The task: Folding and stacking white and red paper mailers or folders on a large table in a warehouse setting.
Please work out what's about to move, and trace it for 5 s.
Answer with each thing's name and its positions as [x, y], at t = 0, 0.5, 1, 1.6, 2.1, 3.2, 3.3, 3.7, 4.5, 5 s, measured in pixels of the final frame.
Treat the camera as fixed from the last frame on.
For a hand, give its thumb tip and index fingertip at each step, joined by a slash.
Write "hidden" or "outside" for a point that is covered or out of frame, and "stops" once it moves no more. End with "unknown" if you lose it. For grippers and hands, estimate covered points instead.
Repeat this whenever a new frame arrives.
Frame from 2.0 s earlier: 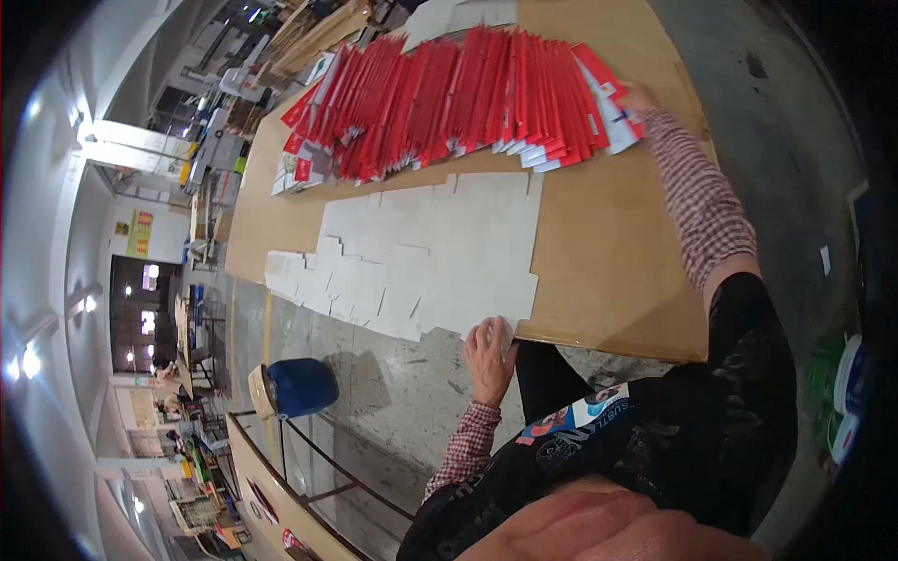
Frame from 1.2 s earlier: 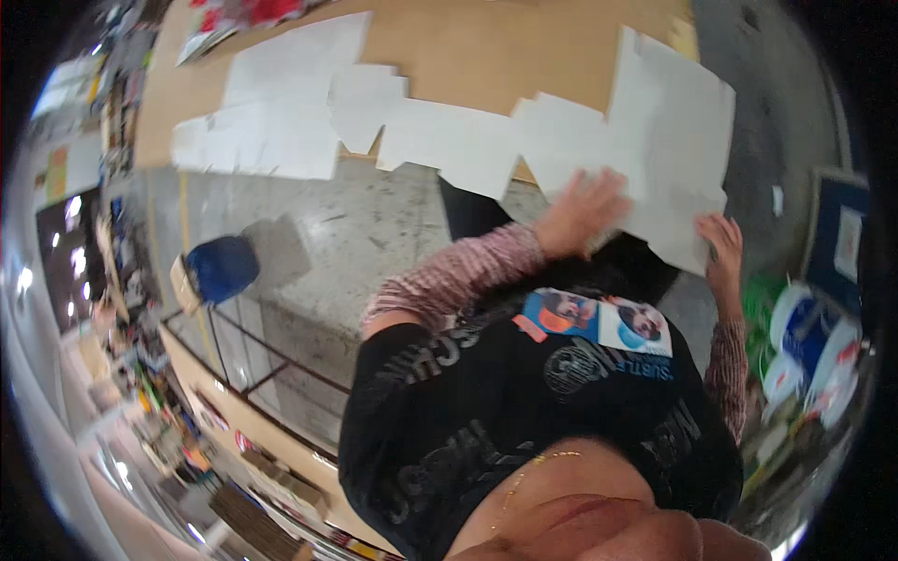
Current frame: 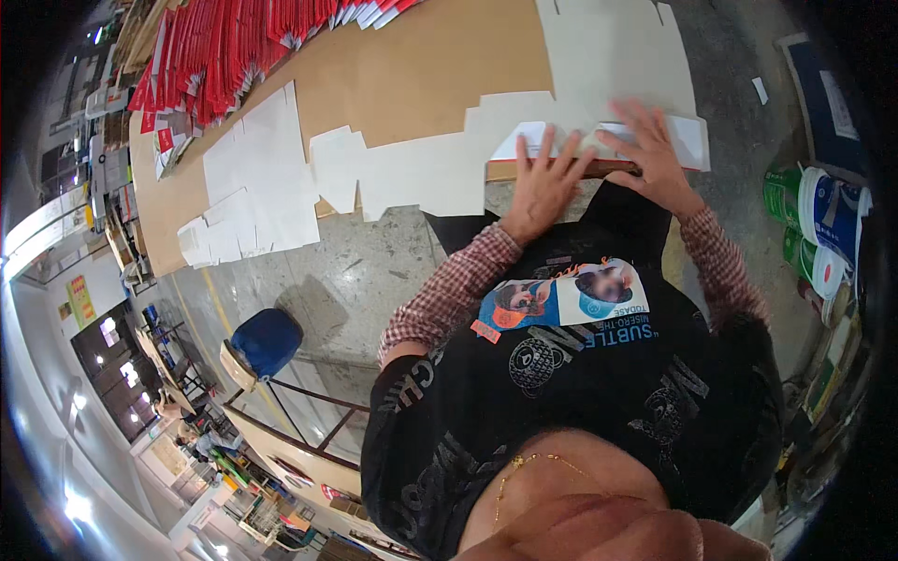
red and white folding carton: [586, 109] [562, 89] [549, 82] [561, 95] [571, 96] [565, 83] [565, 71] [545, 94] outside outside
row of folded red cartons: [239, 46] [239, 46] [239, 46] [239, 46] [239, 46] [239, 46] [239, 46] [239, 46] [239, 46] [213, 29]
left hand: [565, 180]/[570, 144] [594, 219]/[592, 153] [469, 145]/[456, 137] [450, 238]/[447, 202] [494, 182]/[466, 150] [507, 120]/[488, 86] [510, 117]/[493, 82] [456, 152]/[410, 132] [436, 165]/[427, 152] [446, 170]/[435, 152]
right hand: [618, 163]/[615, 127] [600, 124]/[584, 83] [568, 129]/[558, 86] [513, 196]/[497, 167] [535, 198]/[508, 171] [672, 119]/[664, 92] [696, 115]/[674, 94] [648, 84]/[627, 42] outside [293, 15]/outside

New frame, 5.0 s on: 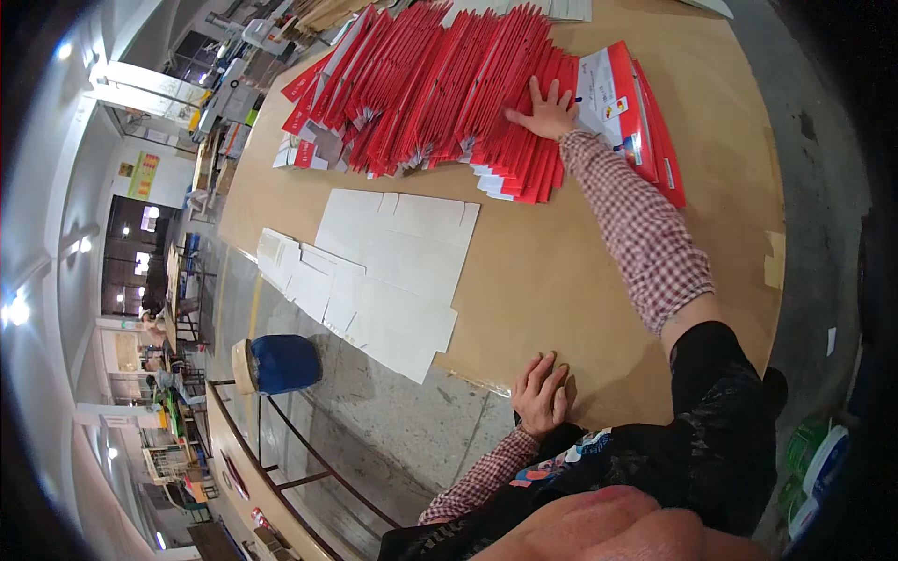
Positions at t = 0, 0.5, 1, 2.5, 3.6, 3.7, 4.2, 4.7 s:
red and white folding carton: [631, 119] [613, 132] [609, 119] [584, 119] hidden hidden hidden hidden
red and white folding carton: [390, 275] [390, 275] [390, 275] [390, 275] [474, 351] [593, 388] [677, 388] [685, 396]
row of folded red cartons: [442, 91] [430, 110] [430, 110] [459, 90] [406, 288] stops
left hand: [563, 386]/[565, 365] [564, 381]/[564, 363] [568, 360]/[565, 344] [509, 163]/[518, 157] [543, 416]/[535, 418] [640, 488]/[646, 477] [645, 409]/[653, 401] [609, 391]/[606, 364]
right hand: [508, 114]/[536, 78] [605, 161]/[629, 117] [590, 153]/[616, 109] [568, 149]/[590, 113] [659, 434]/[675, 408] [673, 440]/[671, 421] [736, 419]/[755, 393] [672, 439]/[680, 410]

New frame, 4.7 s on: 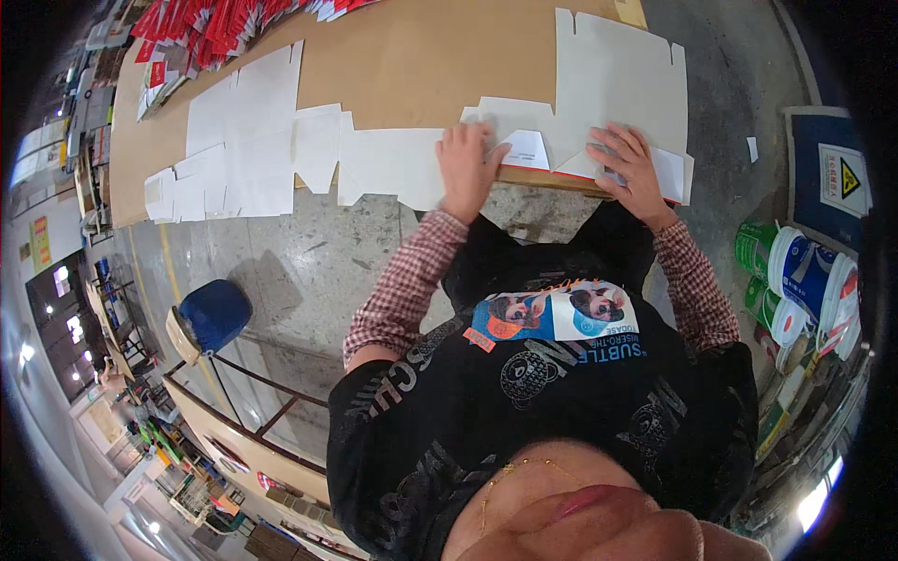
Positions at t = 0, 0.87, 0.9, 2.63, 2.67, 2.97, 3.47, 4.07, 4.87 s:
red and white folding carton: [582, 123] [592, 132] [605, 129] [577, 102] [578, 102] [578, 105] [585, 93] [517, 39] outside
left hand: [501, 153]/[485, 127] [509, 185]/[503, 164] [500, 180]/[493, 164] [534, 191]/[508, 108] [534, 189]/[508, 107] [535, 172]/[512, 110] [519, 136]/[524, 105] [441, 136]/[409, 111] [306, 202]/[297, 198]
right hand: [595, 180]/[589, 149] [625, 146]/[632, 97] [639, 138]/[660, 88] [572, 163]/[556, 121] [571, 164]/[556, 121] [560, 175]/[554, 132] [677, 150]/[675, 134] [610, 24]/outside [534, 22]/[526, 17]

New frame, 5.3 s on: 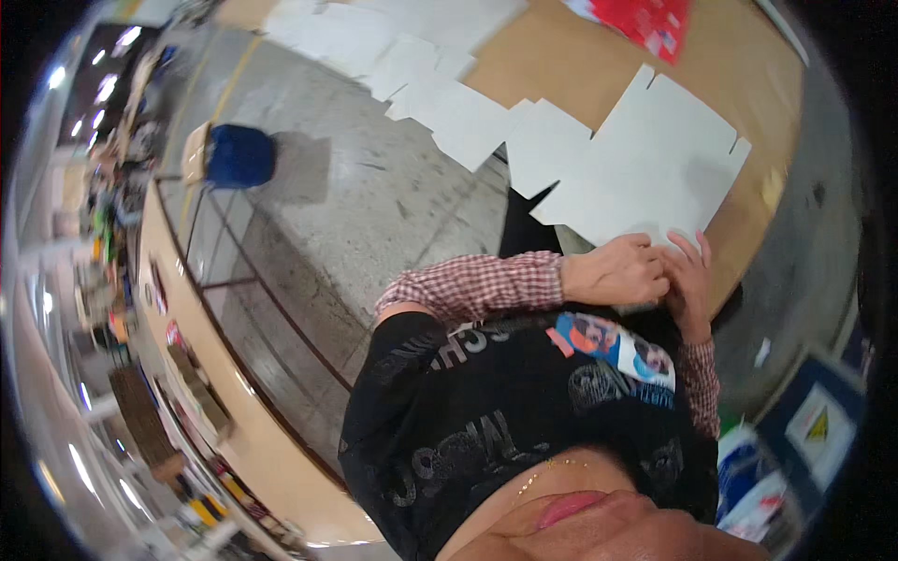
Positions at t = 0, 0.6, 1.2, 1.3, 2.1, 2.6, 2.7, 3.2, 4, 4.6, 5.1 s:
red and white folding carton: [624, 168] [693, 232] [703, 237] [701, 235] [694, 198] [694, 210] [689, 208] [687, 222] [704, 226] [703, 217] [731, 212]
left hand: [635, 293]/[648, 275] [649, 260]/[666, 246] [628, 278]/[661, 252] [630, 282]/[667, 254] [603, 196]/[594, 184] [553, 222]/[579, 201] [527, 227]/[559, 206] [537, 171]/[525, 159] [623, 244]/[642, 179] [640, 206]/[653, 170] [646, 201]/[660, 167]
right hand: [670, 271]/[668, 244] [703, 282]/[726, 264] [691, 306]/[716, 290] [712, 326]/[732, 325] [672, 251]/[706, 219] [608, 228]/[611, 198] [604, 237]/[604, 206] [599, 253]/[601, 213] [643, 257]/[667, 217] [682, 264]/[701, 242] [700, 262]/[711, 253]

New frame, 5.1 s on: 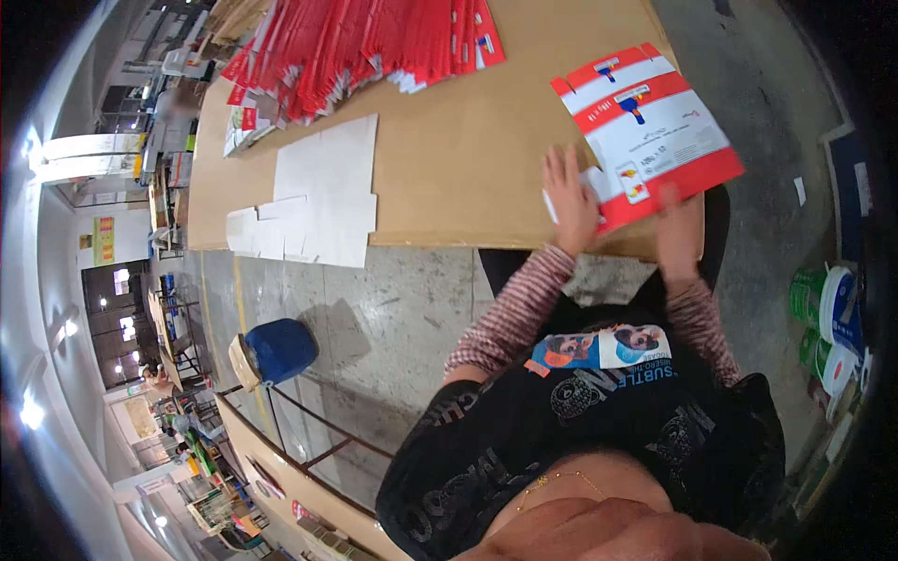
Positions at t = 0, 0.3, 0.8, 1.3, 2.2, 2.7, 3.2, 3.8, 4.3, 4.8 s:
red and white folding carton: [645, 137] [604, 165] [490, 25] stops
red and white folding carton: [320, 196] [320, 196] [320, 196] [340, 193] [428, 192] [502, 163] [655, 179] [668, 192] [679, 199] [675, 215]
stack of flat white carton blanks: [312, 203] [312, 203] [312, 203] [331, 201] [412, 196] [396, 204] stops
left hand: [591, 185]/[577, 148] [539, 200]/[504, 175] [523, 203]/[487, 185] [327, 248]/[337, 241] [421, 242]/[412, 239] [413, 296]/[371, 291] [624, 232]/[630, 215] [594, 226]/[593, 192] [659, 283]/[675, 224] [609, 242]/[608, 216]
right hand: [673, 193]/[679, 173] [689, 150]/[670, 111] [538, 12]/[542, 16] [645, 98]/[642, 92] [518, 255]/[482, 239] [616, 178]/[592, 169] [728, 241]/[727, 216] [665, 244]/[659, 210] [744, 253]/[761, 237] [710, 214]/[719, 170]

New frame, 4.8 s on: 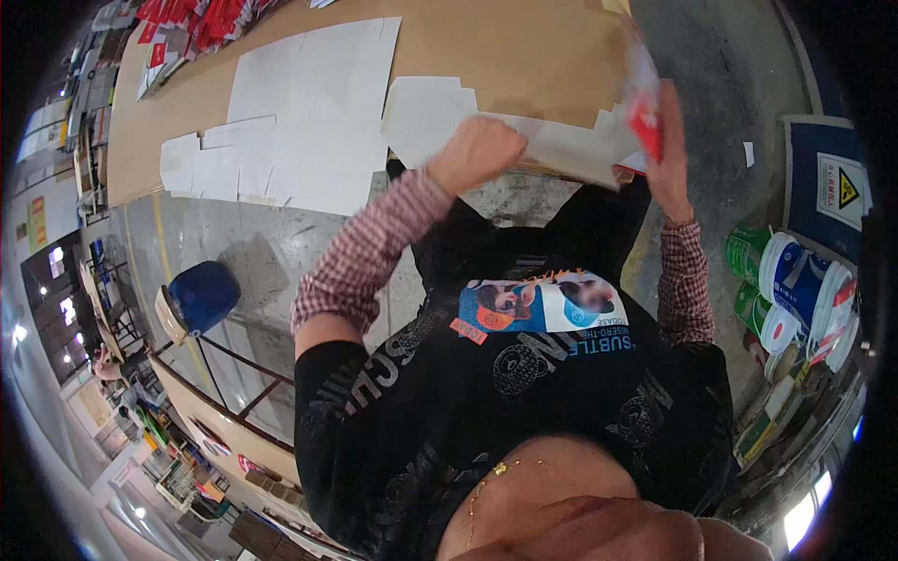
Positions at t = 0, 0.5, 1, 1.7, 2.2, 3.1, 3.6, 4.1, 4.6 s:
red and white folding carton: [596, 133] [589, 88] [606, 113] [618, 111] [620, 113] [621, 73] [525, 12] outside outside
red and white folding carton: [302, 119] [302, 119] [302, 119] [302, 119] [302, 119] [302, 119] [302, 119] [323, 112] [460, 81]
left hand: [519, 159]/[519, 132] [464, 133]/[456, 115] [444, 179]/[420, 151] [549, 187]/[544, 108] [549, 176]/[538, 103] [543, 121]/[548, 84] [408, 171]/[374, 142] [388, 192]/[378, 171] [621, 159]/[611, 136]
right hand: [639, 138]/[654, 94] [571, 146]/[573, 120] [538, 192]/[532, 157] [580, 176]/[567, 134] [575, 183]/[571, 141] [672, 172]/[662, 149] [633, 24]/outside outside [601, 118]/[588, 95]

